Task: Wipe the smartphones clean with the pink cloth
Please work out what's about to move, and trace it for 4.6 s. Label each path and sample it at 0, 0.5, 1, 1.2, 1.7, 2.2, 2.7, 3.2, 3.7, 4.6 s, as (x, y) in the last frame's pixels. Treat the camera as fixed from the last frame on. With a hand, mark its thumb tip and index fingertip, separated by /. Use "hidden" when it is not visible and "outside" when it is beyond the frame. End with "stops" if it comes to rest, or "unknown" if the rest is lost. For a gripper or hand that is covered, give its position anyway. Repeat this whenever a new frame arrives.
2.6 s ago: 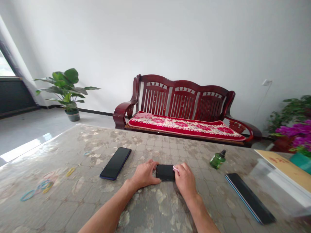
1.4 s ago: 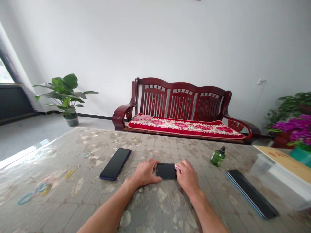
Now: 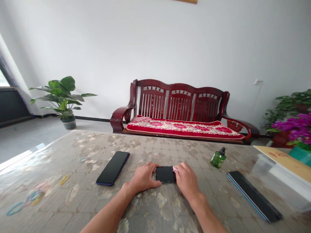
small pink cloth: (175, 170) (172, 172) (173, 177) (173, 178) (171, 179) (175, 177) (173, 177) (169, 178) (168, 178) (173, 170)
right hand: (177, 169)/(174, 171) (174, 171)/(171, 173) (178, 177)/(172, 179) (177, 178)/(171, 180) (173, 179)/(169, 180) (178, 178)/(174, 178) (176, 177)/(171, 178) (174, 178)/(169, 180) (171, 178)/(168, 179) (174, 170)/(172, 172)

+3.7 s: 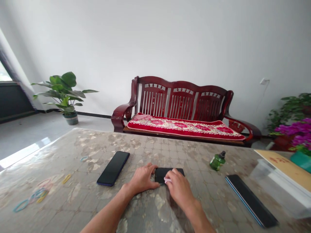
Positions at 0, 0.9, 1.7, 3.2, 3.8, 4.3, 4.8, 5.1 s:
small pink cloth: (167, 180) (172, 172) (178, 169) (167, 179) (185, 177) (179, 176) (179, 176) (183, 168)
left hand: (157, 185)/(158, 170) (157, 185)/(157, 170) (157, 185)/(157, 170) (158, 185)/(157, 169) (157, 184)/(157, 171) (157, 184)/(157, 170) (158, 185)/(158, 171) (162, 179)/(157, 174)
right hand: (170, 180)/(167, 181) (174, 172)/(171, 174) (179, 170)/(177, 171) (170, 179)/(167, 181) (187, 177)/(184, 179) (181, 176)/(178, 178) (179, 176)/(177, 177) (182, 166)/(181, 168)

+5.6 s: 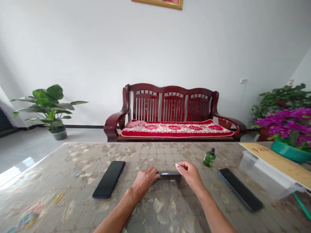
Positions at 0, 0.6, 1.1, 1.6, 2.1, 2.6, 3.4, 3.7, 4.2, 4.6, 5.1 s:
smartphone with teal-blue back: (168, 174) (169, 173) (167, 173) (169, 172) (170, 171) (171, 167) (166, 181) (165, 186) (164, 191) stops
small pink cloth: (178, 167) (162, 170) (171, 167) (185, 164) (184, 165) (182, 160) (173, 170) (168, 175) (164, 181) stops
left hand: (158, 174)/(157, 175) (158, 173)/(157, 176) (158, 172)/(157, 175) (162, 172)/(160, 173) (176, 169)/(175, 172) (170, 163)/(170, 165) (164, 166)/(161, 174) (161, 172)/(161, 177) (157, 183)/(158, 175) (159, 186)/(161, 176) (161, 195)/(162, 190)
right hand: (177, 165)/(177, 168) (165, 169)/(162, 171) (174, 166)/(170, 168) (185, 162)/(183, 164) (184, 163)/(182, 164) (183, 160)/(181, 159) (174, 167)/(171, 170) (169, 174)/(167, 175) (166, 180)/(163, 182) stops

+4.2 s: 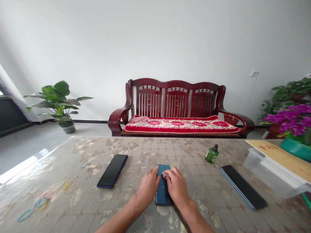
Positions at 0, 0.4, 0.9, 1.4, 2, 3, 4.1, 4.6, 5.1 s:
small pink cloth: (165, 175) (164, 175) (164, 176) (168, 168) (164, 166) (159, 171) (157, 175) (160, 180) (165, 167)
left hand: (158, 177)/(160, 169) (160, 179)/(162, 171) (161, 188)/(163, 183) (164, 205)/(165, 193) (165, 202)/(165, 193) (166, 201)/(165, 193) (158, 172)/(155, 174) (159, 174)/(160, 171) (158, 185)/(160, 184)
right hand: (167, 174)/(163, 176) (167, 176)/(163, 177) (167, 176)/(163, 177) (171, 168)/(167, 171) (167, 165)/(164, 167) (162, 169)/(159, 172) (156, 172)/(157, 174) (157, 178)/(158, 173) (168, 166)/(167, 168)

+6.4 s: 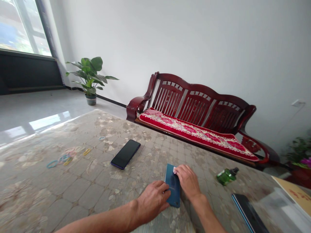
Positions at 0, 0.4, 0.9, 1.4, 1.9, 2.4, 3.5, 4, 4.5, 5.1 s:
smartphone with teal-blue back: (172, 185) (172, 185) (172, 185) (172, 185) (172, 185) (172, 185) (173, 185) (173, 187) (173, 178) (170, 187)
small pink cloth: (175, 170) (177, 179) (174, 178) (168, 175) (167, 170) (175, 168) (173, 183) (173, 186) (180, 183) (178, 175)
left hand: (170, 204)/(167, 201) (169, 206)/(168, 200) (168, 203)/(167, 201) (168, 204)/(168, 202) (167, 203)/(168, 201) (166, 204)/(169, 201) (167, 201)/(165, 201) (164, 174)/(179, 173) (159, 180)/(163, 166) (162, 211)/(165, 185)
right hand: (178, 170)/(175, 173) (179, 179)/(176, 183) (179, 180)/(173, 183) (173, 174)/(168, 178) (171, 171)/(168, 175) (178, 169)/(174, 172) (176, 184)/(173, 188) (175, 185)/(173, 189) (183, 183)/(179, 186) (181, 176)/(177, 178)

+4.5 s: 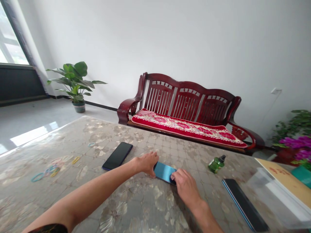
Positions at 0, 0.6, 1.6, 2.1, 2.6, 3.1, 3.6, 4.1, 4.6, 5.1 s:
smartphone with teal-blue back: (165, 173) (163, 181) (163, 183) (163, 183) (164, 183) (165, 181) (164, 180) (164, 179) (165, 176) (165, 173)
small pink cloth: (173, 177) (171, 169) (162, 167) (163, 171) (167, 174) (166, 173) (165, 173) (173, 175) (182, 172) (182, 172)
left hand: (153, 177)/(157, 163) (157, 206)/(159, 181) (158, 200)/(157, 195) (158, 199)/(157, 195) (159, 197)/(157, 194) (158, 196)/(158, 194) (159, 196)/(158, 195) (159, 194)/(157, 193) (171, 192)/(166, 169) (166, 191)/(165, 163)
right hand: (176, 176)/(173, 180) (174, 170)/(170, 173) (165, 168)/(162, 171) (167, 171)/(163, 174) (170, 174)/(166, 177) (169, 172)/(165, 176) (169, 172)/(165, 175) (175, 176)/(171, 178) (194, 181)/(188, 169) (194, 179)/(187, 170)

